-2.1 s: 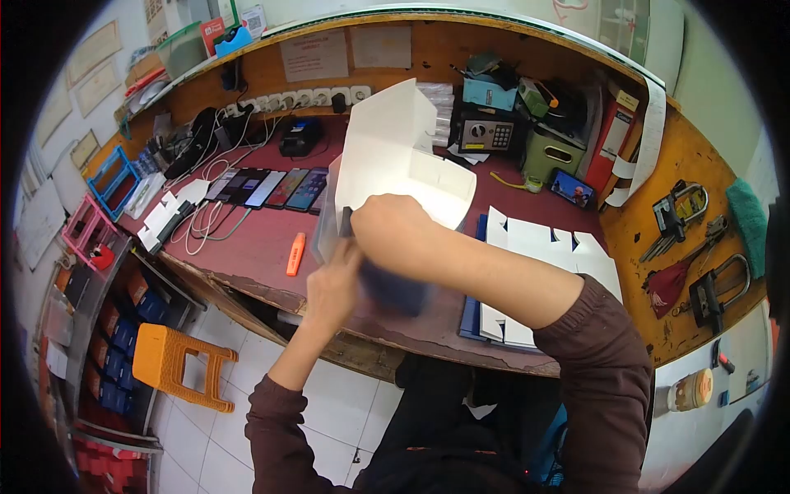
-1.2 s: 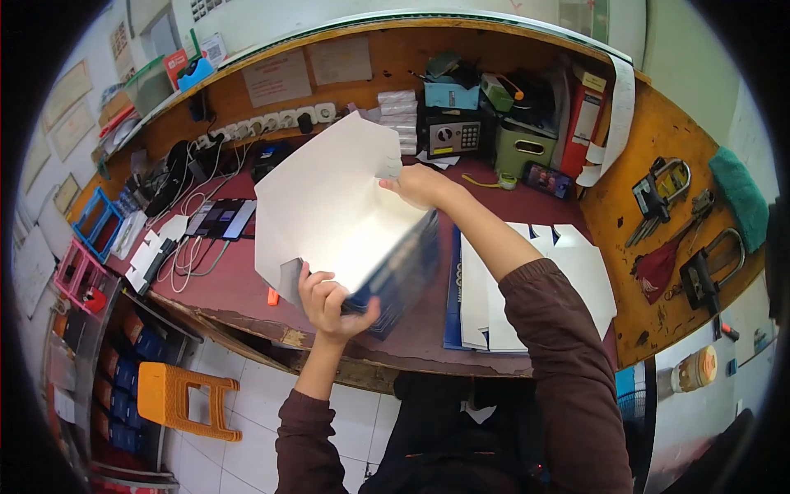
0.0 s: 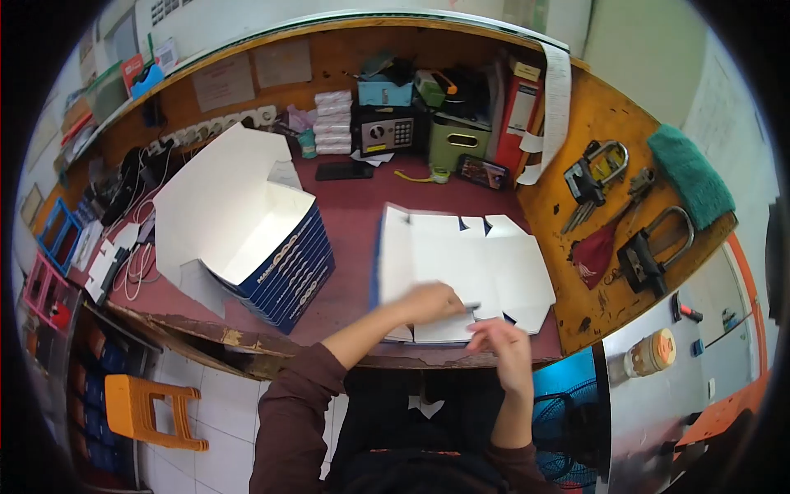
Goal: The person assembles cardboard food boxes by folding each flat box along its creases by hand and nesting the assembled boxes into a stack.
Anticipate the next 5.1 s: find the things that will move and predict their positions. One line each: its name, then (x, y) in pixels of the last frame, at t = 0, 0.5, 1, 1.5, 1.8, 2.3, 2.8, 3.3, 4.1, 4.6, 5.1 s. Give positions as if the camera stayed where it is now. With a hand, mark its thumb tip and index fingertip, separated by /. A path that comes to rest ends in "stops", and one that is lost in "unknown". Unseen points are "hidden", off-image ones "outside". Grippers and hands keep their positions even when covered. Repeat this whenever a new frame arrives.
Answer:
blue and orange cardboard food box: (463, 272) (427, 202) (461, 275) (478, 279) (511, 295) (463, 319) (502, 279) (466, 257) (462, 277) (472, 306) (386, 258)
left hand: (461, 322)/(458, 301) (409, 269)/(414, 251) (483, 331)/(479, 301) (390, 280)/(442, 262) (445, 331)/(452, 299) (372, 287)/(403, 279) (445, 353)/(460, 311) (421, 324)/(415, 301) (446, 323)/(438, 291) (425, 314)/(427, 330) (357, 307)/(341, 273)
right hand: (491, 326)/(473, 328) (463, 328)/(451, 321) (534, 341)/(551, 332) (520, 348)/(540, 328) (464, 364)/(486, 340) (536, 342)/(521, 326) (492, 341)/(507, 315) (508, 330)/(519, 318) (488, 322)/(497, 301) (463, 324)/(470, 301) (369, 335)/(371, 306)

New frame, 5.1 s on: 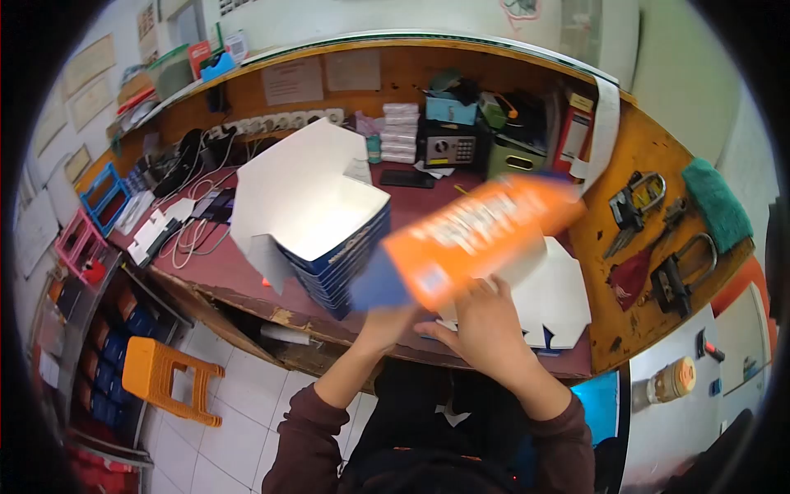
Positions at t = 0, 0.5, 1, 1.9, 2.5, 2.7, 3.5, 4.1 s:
blue and orange cardboard food box: (318, 204) (302, 253) hidden hidden hidden hidden hidden hidden
blue and orange cardboard food box: (463, 247) (290, 182) (290, 190) (307, 177) (318, 186) (318, 191) (328, 189) (328, 189)
blue and orange cardboard food box: (543, 296) (543, 296) (543, 296) (543, 296) (543, 296) (543, 296) (511, 282) (511, 199)
stack of nested blue boxes: (339, 266) (349, 271) (335, 287) (330, 275) (355, 249) stops
left hand: (423, 294)/(412, 262) (297, 268)/(296, 259) (299, 269)/(302, 263) (286, 257)/(292, 240) (326, 250)/(302, 221) (333, 248)/(312, 237) (501, 339)/(507, 305) (470, 256)/(477, 258)
right hand: (435, 315)/(442, 289) (298, 240)/(315, 222) (316, 253)/(325, 241) (293, 234)/(299, 227) (346, 160)/(366, 162) (348, 169)/(367, 175) (550, 259)/(511, 255) (474, 336)/(461, 331)

